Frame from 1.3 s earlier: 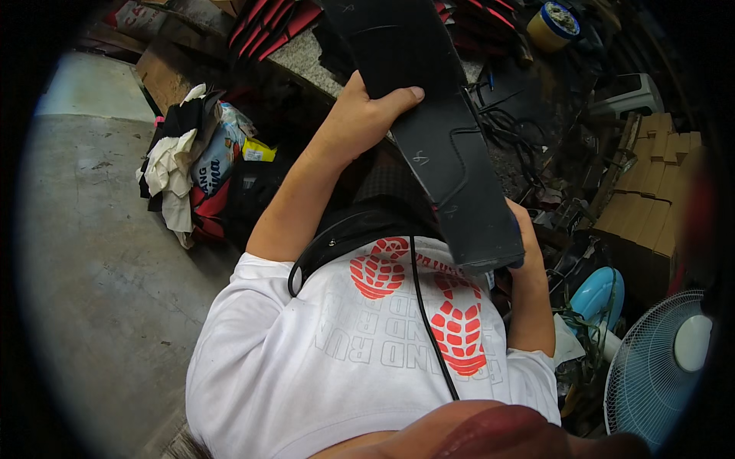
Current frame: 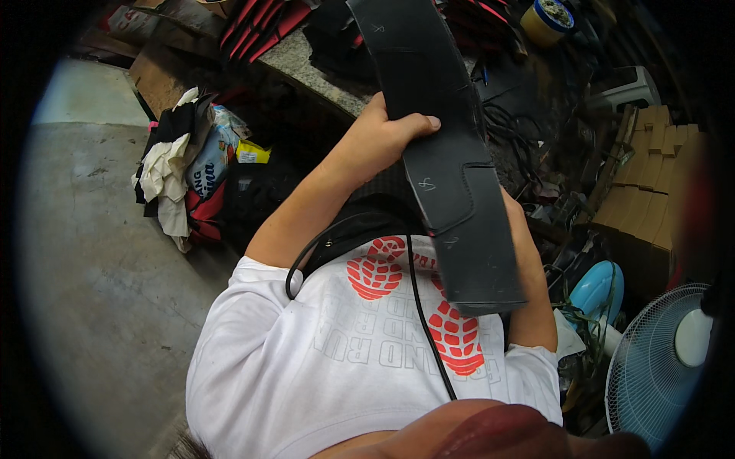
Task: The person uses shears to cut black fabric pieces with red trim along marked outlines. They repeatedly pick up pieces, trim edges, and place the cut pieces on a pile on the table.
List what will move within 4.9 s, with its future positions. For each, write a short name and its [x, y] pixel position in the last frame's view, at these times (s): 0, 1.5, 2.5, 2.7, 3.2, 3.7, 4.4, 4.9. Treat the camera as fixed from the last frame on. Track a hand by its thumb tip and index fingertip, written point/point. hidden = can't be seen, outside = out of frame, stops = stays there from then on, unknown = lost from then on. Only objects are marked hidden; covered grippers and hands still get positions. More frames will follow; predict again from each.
blue-handled shears: hidden [506, 179] [504, 178] [509, 169] [513, 160] [503, 131] [535, 125] [538, 130]
black fabric piece with red trim: [436, 120] [457, 159] [458, 168] [461, 180] [465, 188] [456, 178] outside outside
left hand: [435, 119]/[429, 101] [463, 132]/[456, 106] [463, 138]/[459, 117] [470, 152]/[466, 131] [474, 161]/[474, 143] [463, 150]/[467, 130] [469, 9]/outside outside
right hand: [465, 211]/[464, 195] [482, 183]/[476, 170] [486, 181]/[473, 175] [491, 170]/[481, 160] [493, 160]/[482, 150] [495, 142]/[484, 147] [521, 145]/[509, 146] [522, 145]/[512, 146]

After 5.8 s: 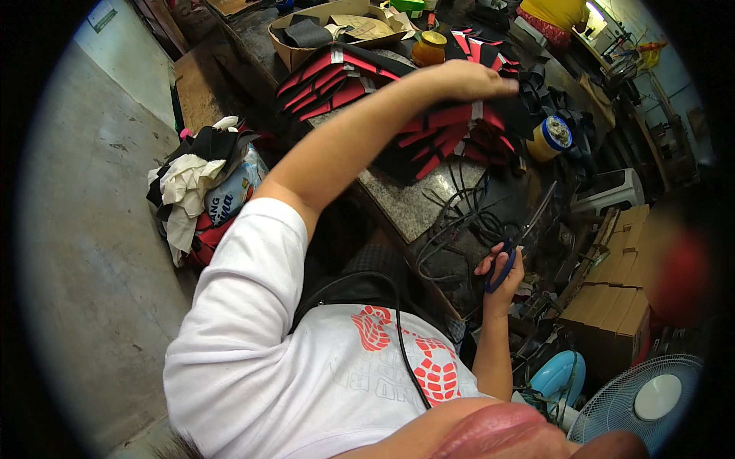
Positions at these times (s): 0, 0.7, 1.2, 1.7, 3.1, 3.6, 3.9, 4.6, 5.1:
blue-handled shears: [519, 235] [522, 238] [522, 238] [560, 245] [497, 304] [491, 306] stops
black fabric piece with red trim: [471, 46] [473, 47] [457, 19] [515, 113] [513, 181] [513, 185] [511, 189] [506, 182] [496, 187]
left hand: [512, 93]/[497, 84] [477, 78]/[477, 66] outside [489, 183]/[487, 159] [504, 247]/[505, 232] [501, 263]/[501, 251] [498, 269]/[492, 264] [486, 285]/[476, 291] [475, 287]/[465, 294]
right hand: [504, 250]/[496, 247] [505, 253]/[494, 249] [506, 252]/[495, 248] [528, 259]/[521, 242] [493, 336]/[472, 324] [477, 318]/[473, 320] [474, 317]/[472, 316] [485, 313]/[470, 309] [488, 308]/[469, 304]

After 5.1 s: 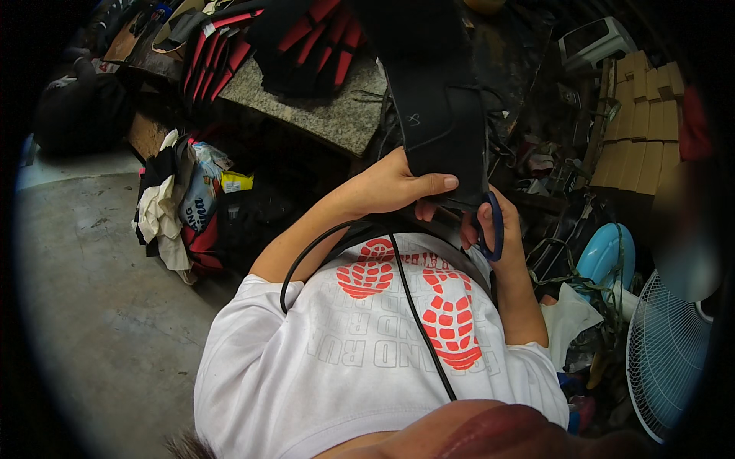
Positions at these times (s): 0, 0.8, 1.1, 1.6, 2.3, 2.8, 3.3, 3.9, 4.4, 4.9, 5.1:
blue-handled shears: [488, 197] [487, 182] [490, 190] [495, 206] [501, 224] [496, 224] hidden hidden hidden [473, 190] [472, 184]
black fabric piece with red trim: [423, 52] [421, 79] [405, 101] [405, 108] [426, 139] [422, 139] [414, 138] [412, 143] [409, 141] [409, 156] [405, 152]
left hand: [456, 180]/[449, 191] [389, 88]/[383, 58] [416, 100]/[407, 80] [413, 106]/[402, 91] [422, 133]/[417, 116] [420, 134]/[416, 118] [414, 137]/[412, 122] [409, 133]/[407, 118] [405, 135]/[401, 117] [405, 140]/[402, 115] [401, 137]/[396, 114]
right hand: [482, 201]/[462, 202] [499, 214]/[479, 220] [464, 219]/[469, 204] [462, 216]/[455, 201] [466, 198]/[458, 191] [468, 201]/[460, 203] [460, 203]/[460, 205] [457, 212]/[458, 206] [456, 207]/[462, 206] [460, 204]/[455, 202] [454, 203]/[456, 202]

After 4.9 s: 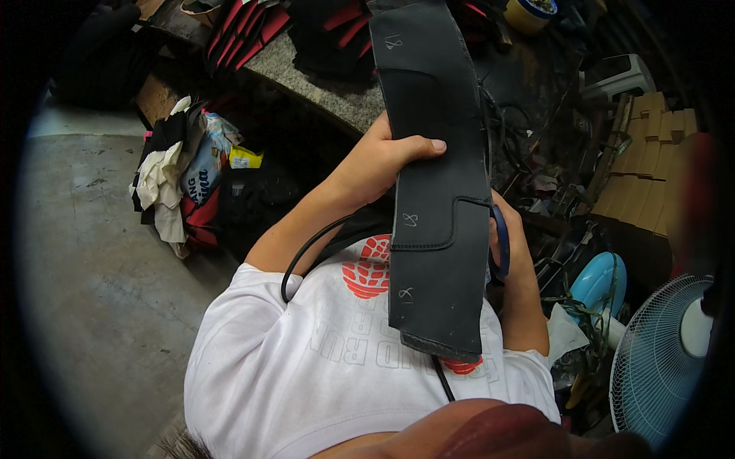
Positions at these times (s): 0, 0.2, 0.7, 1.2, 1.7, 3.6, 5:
blue-handled shears: [494, 201] [493, 195] [492, 196] [495, 218] [495, 203] [519, 180] [524, 99]
black fabric piece with red trim: [440, 158] [436, 153] [437, 152] [431, 150] [442, 164] [470, 197] [419, 157]
left hand: [440, 142]/[437, 117] [437, 138]/[431, 114] [436, 131]/[434, 112] [430, 130]/[428, 111] [440, 148]/[440, 124] [479, 155]/[472, 115] [411, 99]/[406, 62]
right hand: [482, 213]/[473, 210] [475, 211]/[473, 210] [468, 217]/[472, 210] [471, 212]/[469, 214] [477, 212]/[471, 209] [505, 170]/[485, 154] [470, 134]/[487, 121]

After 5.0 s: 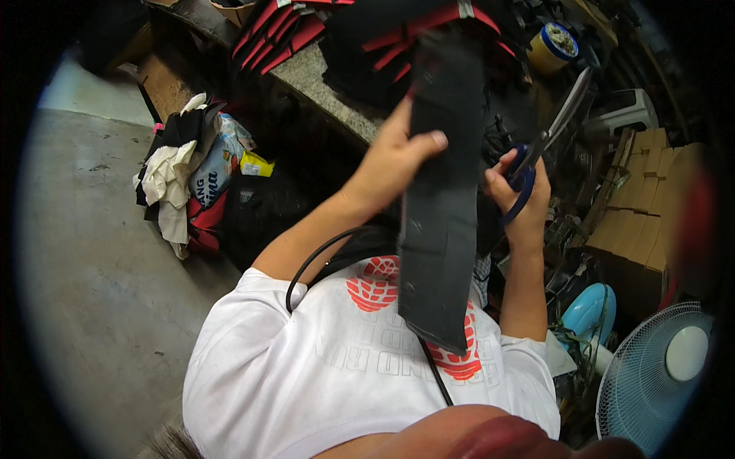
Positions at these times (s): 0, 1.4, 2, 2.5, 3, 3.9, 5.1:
blue-handled shears: [542, 142] [537, 165] [538, 166] [544, 172] [545, 174] [550, 164] [595, 239]
black fabric piece with red trim: [442, 189] [445, 23] [458, 18] stops
black fabric piece with red trim: hidden outside outside outside outside [486, 61] [472, 97]
bunch of black trimmed strips: [498, 143] [498, 143] [498, 143] [498, 143] [498, 143] [498, 143] [512, 175]
left hand: [442, 133]/[438, 95] [505, 31]/outside [504, 20]/[483, 8] outside outside outside [442, 111]/[441, 77]
right hand: [488, 171]/[505, 159] [511, 175]/[518, 179] [510, 176]/[518, 179] [512, 180]/[520, 182] [512, 182]/[520, 184] [519, 171]/[524, 174] [577, 235]/[581, 231]

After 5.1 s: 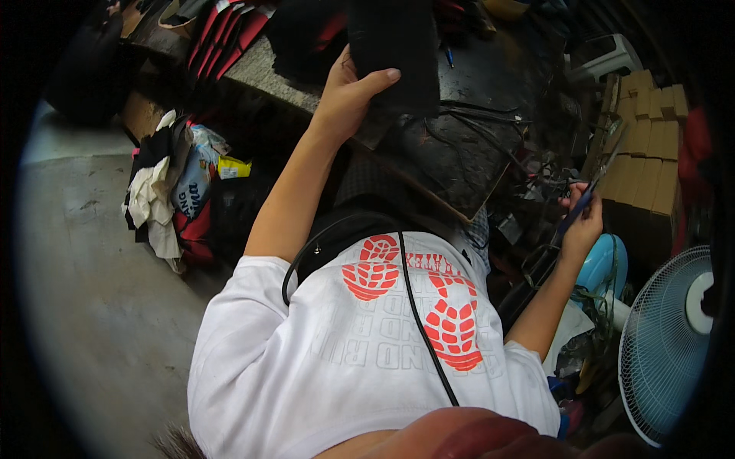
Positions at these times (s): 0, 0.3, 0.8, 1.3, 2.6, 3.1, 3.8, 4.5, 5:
blue-handled shears: [593, 186] [501, 183] [481, 194] [477, 192] [496, 198] [497, 211] [513, 270] [499, 233] [492, 233]
black fabric piece with red trim: [393, 40] [423, 63] [426, 85] [410, 59] [449, 27] [451, 27] [443, 120] [438, 124] [429, 127]
left hand: [395, 73]/[389, 40] [425, 95]/[418, 61] [427, 94]/[412, 57] [427, 90]/[399, 52] [455, 142]/[444, 103] [455, 161]/[445, 113] [433, 130]/[426, 98] [421, 140]/[422, 127] [420, 143]/[421, 127]
right hand: [572, 184]/[576, 179] [524, 232]/[467, 210] [476, 236]/[462, 220] [467, 229]/[467, 224] [471, 196]/[470, 192] [475, 177]/[471, 168] [478, 228]/[470, 211] [473, 234]/[459, 216] [468, 234]/[465, 226]

